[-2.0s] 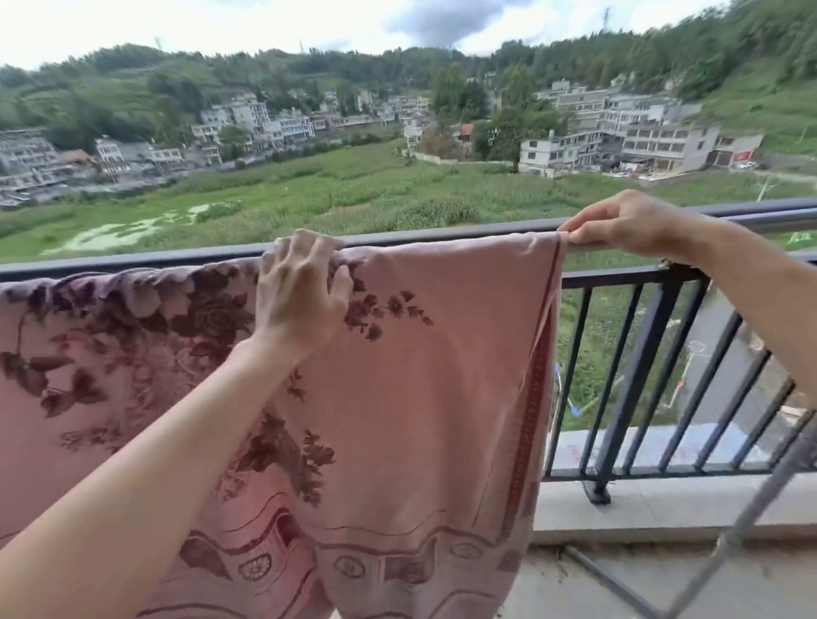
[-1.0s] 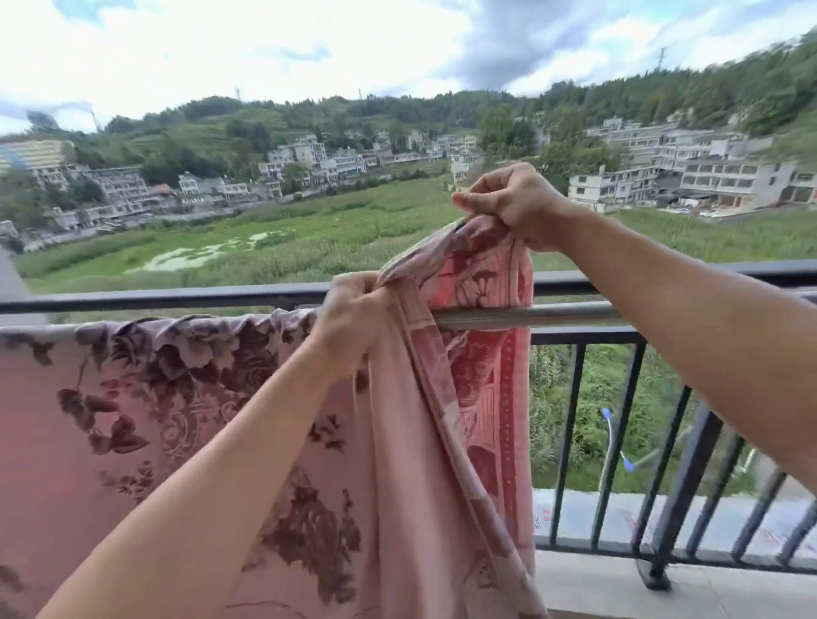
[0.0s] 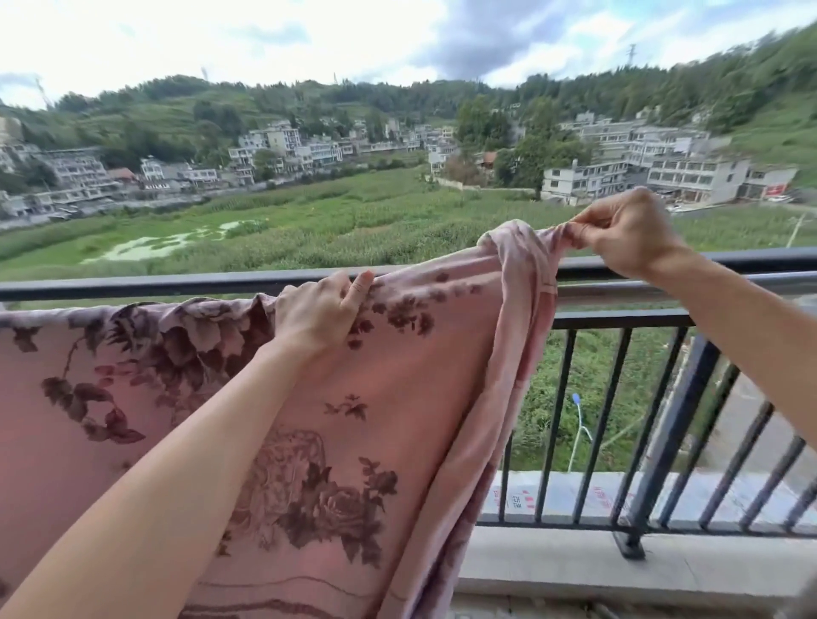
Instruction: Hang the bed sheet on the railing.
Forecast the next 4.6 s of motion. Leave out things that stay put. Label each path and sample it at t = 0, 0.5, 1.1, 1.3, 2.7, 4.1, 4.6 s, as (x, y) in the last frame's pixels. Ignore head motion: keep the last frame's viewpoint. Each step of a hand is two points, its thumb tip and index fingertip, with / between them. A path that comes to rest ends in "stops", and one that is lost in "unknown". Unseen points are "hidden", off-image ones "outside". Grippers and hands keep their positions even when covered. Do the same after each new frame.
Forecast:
pink floral bed sheet: (287, 447) (337, 427) (390, 410) (408, 404) (410, 394) (292, 481) (319, 478)
left hand: (367, 271)/(352, 289) (387, 267)/(375, 283) (438, 258)/(410, 276) (441, 256)/(430, 261) (401, 226)/(410, 204) (321, 283)/(312, 289) (333, 294)/(322, 306)
right hand: (560, 234)/(561, 234) (534, 274)/(537, 279) (678, 239)/(693, 251) (653, 242)/(643, 238) (501, 179)/(491, 179) (454, 296)/(456, 296) (596, 259)/(602, 268)

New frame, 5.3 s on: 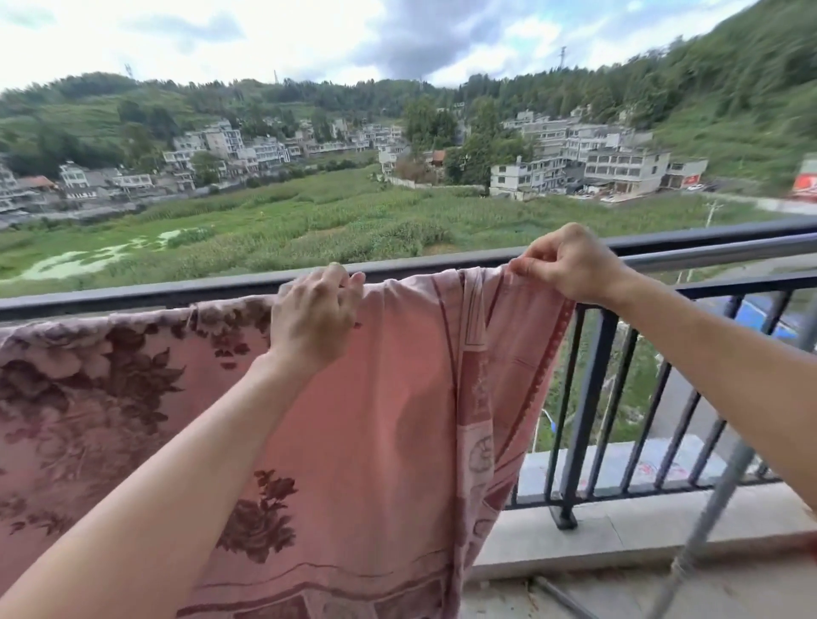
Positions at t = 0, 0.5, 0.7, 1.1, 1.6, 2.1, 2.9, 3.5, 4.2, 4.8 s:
pink floral bed sheet: (306, 447) (331, 435) (335, 429) (376, 437) (433, 451) (589, 459) (526, 421) (366, 468) (390, 475) (464, 427)
left hand: (353, 274)/(341, 288) (361, 278)/(349, 299) (356, 275)/(341, 299) (359, 284)/(349, 299) (424, 299)/(395, 305) (658, 283)/(632, 273) (562, 181)/(599, 180) (383, 272)/(373, 288) (412, 242)/(389, 279) (399, 234)/(384, 273)
right hand: (507, 268)/(512, 279) (535, 282)/(530, 274) (597, 246)/(597, 248) (610, 266)/(606, 261) (703, 241)/(712, 251) (792, 236)/(782, 247) (610, 262)/(587, 266) (466, 263)/(463, 260) (488, 270)/(492, 279) (768, 203)/(768, 205)

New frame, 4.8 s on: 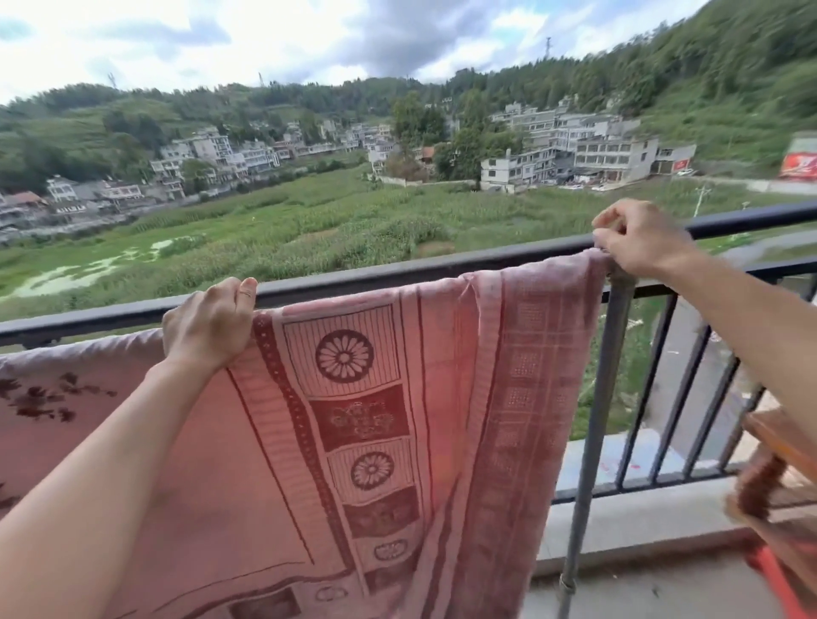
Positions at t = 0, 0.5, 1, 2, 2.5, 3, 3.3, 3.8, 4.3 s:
pink floral bed sheet: (306, 447) (358, 429) (390, 415) (273, 508) (238, 565) (152, 587) outside (125, 542) (47, 566)
left hand: (248, 275)/(244, 309) (383, 288)/(362, 291) (421, 280)/(403, 276) (437, 325)/(438, 337) (375, 341)/(370, 295) (276, 267)/(271, 293) (302, 355)/(289, 362) (302, 503)/(307, 499) (298, 411)/(299, 423)
right hand: (590, 228)/(596, 229) (562, 230)/(566, 231) (552, 216)/(555, 232) (438, 266)/(440, 284) (406, 293)/(407, 305) (332, 314)/(332, 285) (350, 313)/(346, 300) (360, 335)/(351, 334) (332, 337)/(333, 341)

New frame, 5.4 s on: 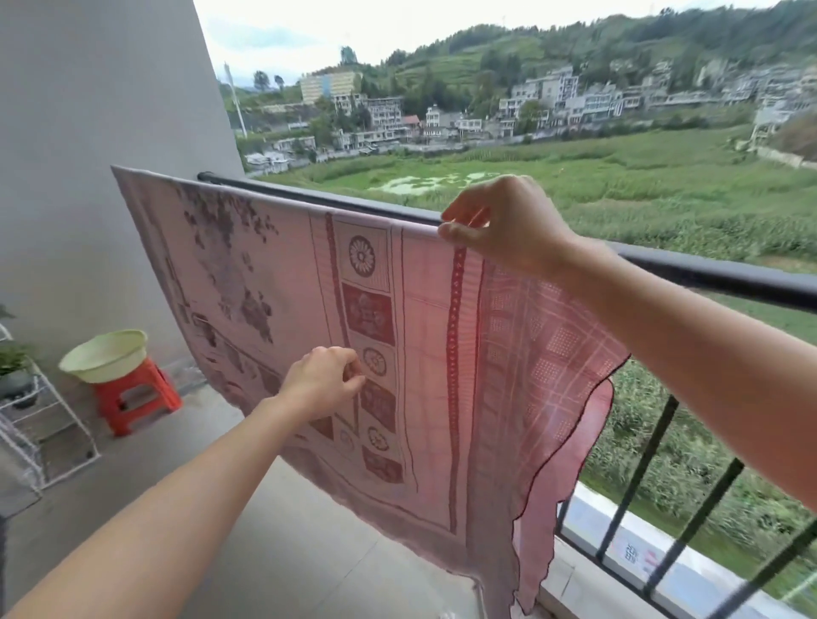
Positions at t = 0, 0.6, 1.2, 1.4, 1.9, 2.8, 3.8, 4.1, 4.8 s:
pink floral bed sheet: (357, 332) (381, 302) (381, 302) (381, 302) (381, 302) (381, 302) (207, 221) (197, 219) (193, 219)
left hand: (362, 375)/(356, 376) (236, 415)/(232, 419) (194, 385)/(188, 385) (177, 396)/(173, 397) (109, 345)/(108, 348) (128, 260)/(129, 260) (187, 167)/(191, 165) (187, 163)/(190, 166) (187, 166)/(182, 169)
right hand: (444, 227)/(443, 220) (329, 346)/(333, 344) (273, 337)/(272, 332) (260, 344)/(257, 341) (196, 314)/(195, 311) (173, 225)/(174, 221) (193, 166)/(206, 172) (192, 166)/(202, 168) (188, 166)/(205, 174)

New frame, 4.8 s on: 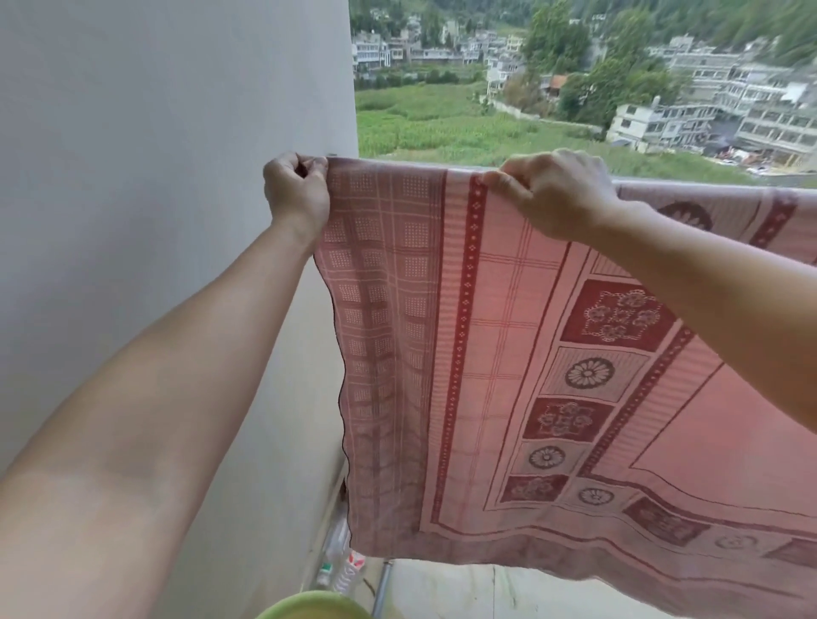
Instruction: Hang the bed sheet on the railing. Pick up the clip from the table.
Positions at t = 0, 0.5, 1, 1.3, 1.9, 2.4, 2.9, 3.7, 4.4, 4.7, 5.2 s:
pink floral bed sheet: (574, 370) (648, 410) outside stops
left hand: (321, 160)/(319, 174) (410, 364)/(407, 365) (751, 542)/(733, 537) outside outside outside outside outside outside outside outside
right hand: (485, 171)/(505, 192) (591, 326)/(586, 316) outside outside outside unknown

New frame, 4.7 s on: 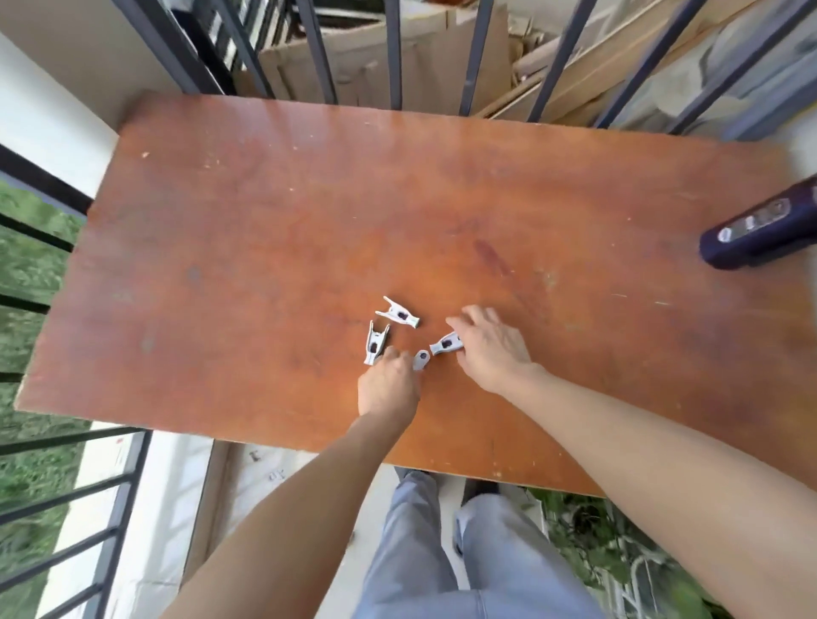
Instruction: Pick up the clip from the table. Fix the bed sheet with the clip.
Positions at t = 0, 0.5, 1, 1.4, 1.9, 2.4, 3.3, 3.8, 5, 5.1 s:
silver metal clip: (447, 343) (476, 327) (301, 470) outside hidden hidden hidden hidden hidden hidden
silver metal clip: (420, 361) (413, 391) (249, 607) outside hidden hidden hidden hidden hidden hidden
left hand: (414, 366)/(407, 367) (409, 399)/(397, 370) (244, 617)/(216, 602) outside unknown
right hand: (466, 347)/(451, 321) (483, 336)/(481, 323) (312, 495)/(311, 470) outside unknown

